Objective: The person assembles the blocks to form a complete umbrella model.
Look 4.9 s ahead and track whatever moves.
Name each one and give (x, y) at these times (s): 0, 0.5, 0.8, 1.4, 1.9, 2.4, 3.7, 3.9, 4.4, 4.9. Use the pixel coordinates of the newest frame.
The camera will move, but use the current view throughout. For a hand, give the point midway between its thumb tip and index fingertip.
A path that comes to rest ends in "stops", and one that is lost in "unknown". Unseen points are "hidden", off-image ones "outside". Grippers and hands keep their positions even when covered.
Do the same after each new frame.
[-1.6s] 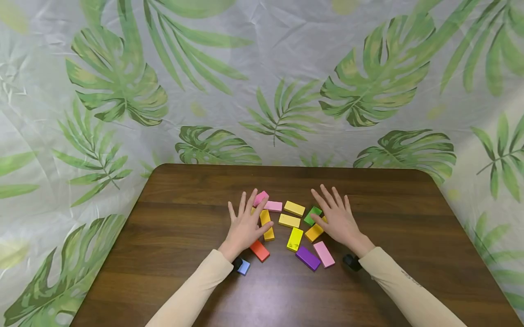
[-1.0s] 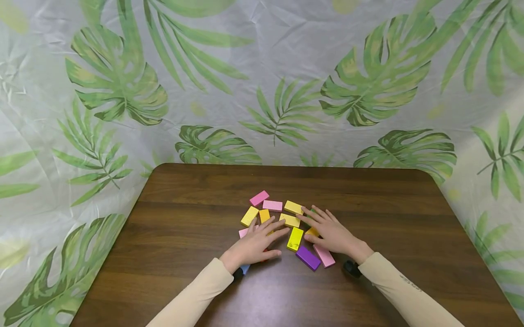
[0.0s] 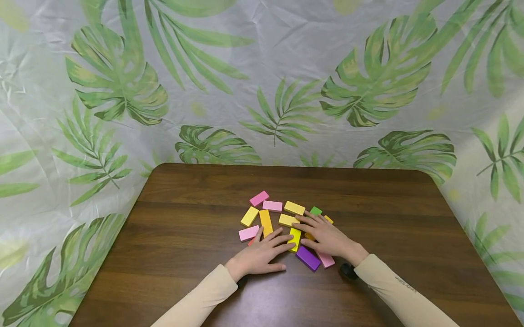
bright yellow block with a drawing: (295, 240) (291, 243) (292, 244) (292, 246) (292, 247) (293, 251) (292, 254) stops
pale yellow block: (287, 220) (291, 221) (290, 222) (288, 222) (288, 224) (289, 228) stops
right hand: (300, 233) (299, 232) (296, 232) (297, 232) (297, 233) (298, 238) (304, 222) (304, 216) (304, 215) (300, 219)

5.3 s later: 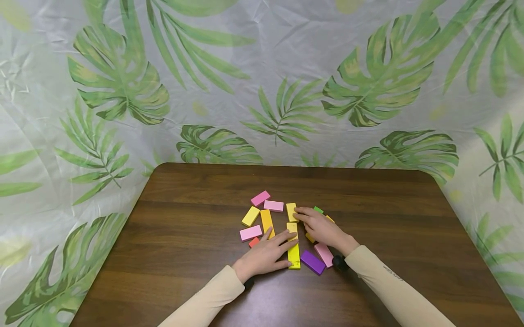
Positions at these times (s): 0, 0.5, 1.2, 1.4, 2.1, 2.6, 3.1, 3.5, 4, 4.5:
long orange block: (329, 219) (329, 219) (329, 219) (329, 219) (329, 219) (329, 219) (318, 232) (318, 232) (321, 233) (322, 234)
right hand: (301, 218) (299, 221) (300, 222) (300, 222) (310, 221) (319, 225) (323, 227) (325, 229) stops

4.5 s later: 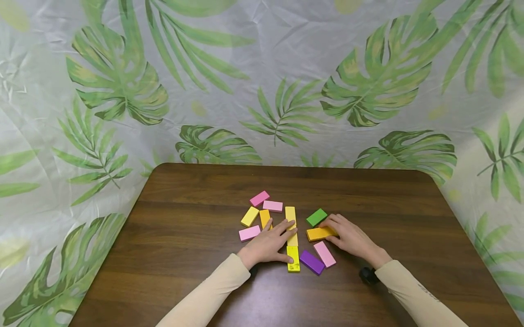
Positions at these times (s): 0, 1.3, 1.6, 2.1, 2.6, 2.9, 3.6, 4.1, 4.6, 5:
long orange block: (321, 233) (316, 216) (313, 210) (305, 204) (302, 201) stops
right hand: (325, 232) (321, 216) (317, 210) (310, 203) (306, 200) stops

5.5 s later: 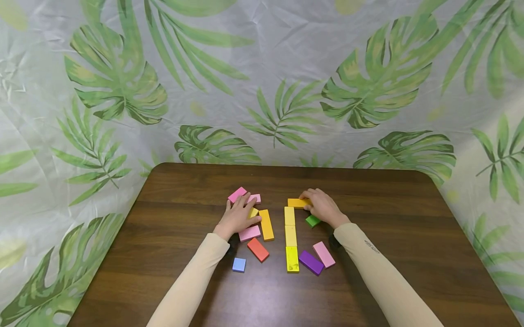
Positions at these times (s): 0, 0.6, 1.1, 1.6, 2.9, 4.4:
long orange block: (266, 224) (267, 226) (267, 228) (269, 230) (273, 224) (277, 201)
left hand: (263, 207) (272, 219) (270, 218) (272, 224) (275, 222) (278, 199)

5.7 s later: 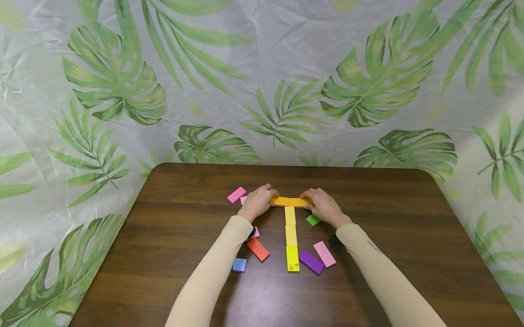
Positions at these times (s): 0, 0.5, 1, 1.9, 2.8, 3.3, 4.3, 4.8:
left hand: (281, 200) (282, 201) (288, 206) (293, 231) (284, 212) (285, 212) unknown

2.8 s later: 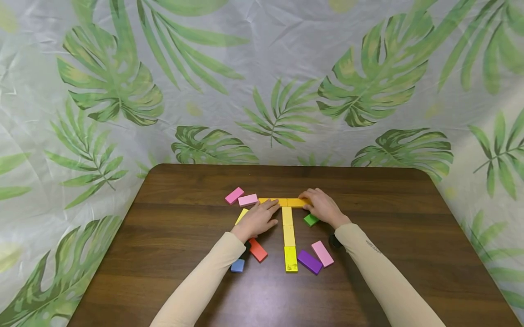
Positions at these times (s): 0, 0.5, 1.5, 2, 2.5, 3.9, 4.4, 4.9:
green block: (310, 220) (310, 220) (310, 220) (310, 220) (310, 220) (321, 219) (323, 211) (320, 203)
right hand: (304, 202) (303, 202) (303, 202) (303, 202) (305, 201) (322, 218) (324, 210) (321, 202)

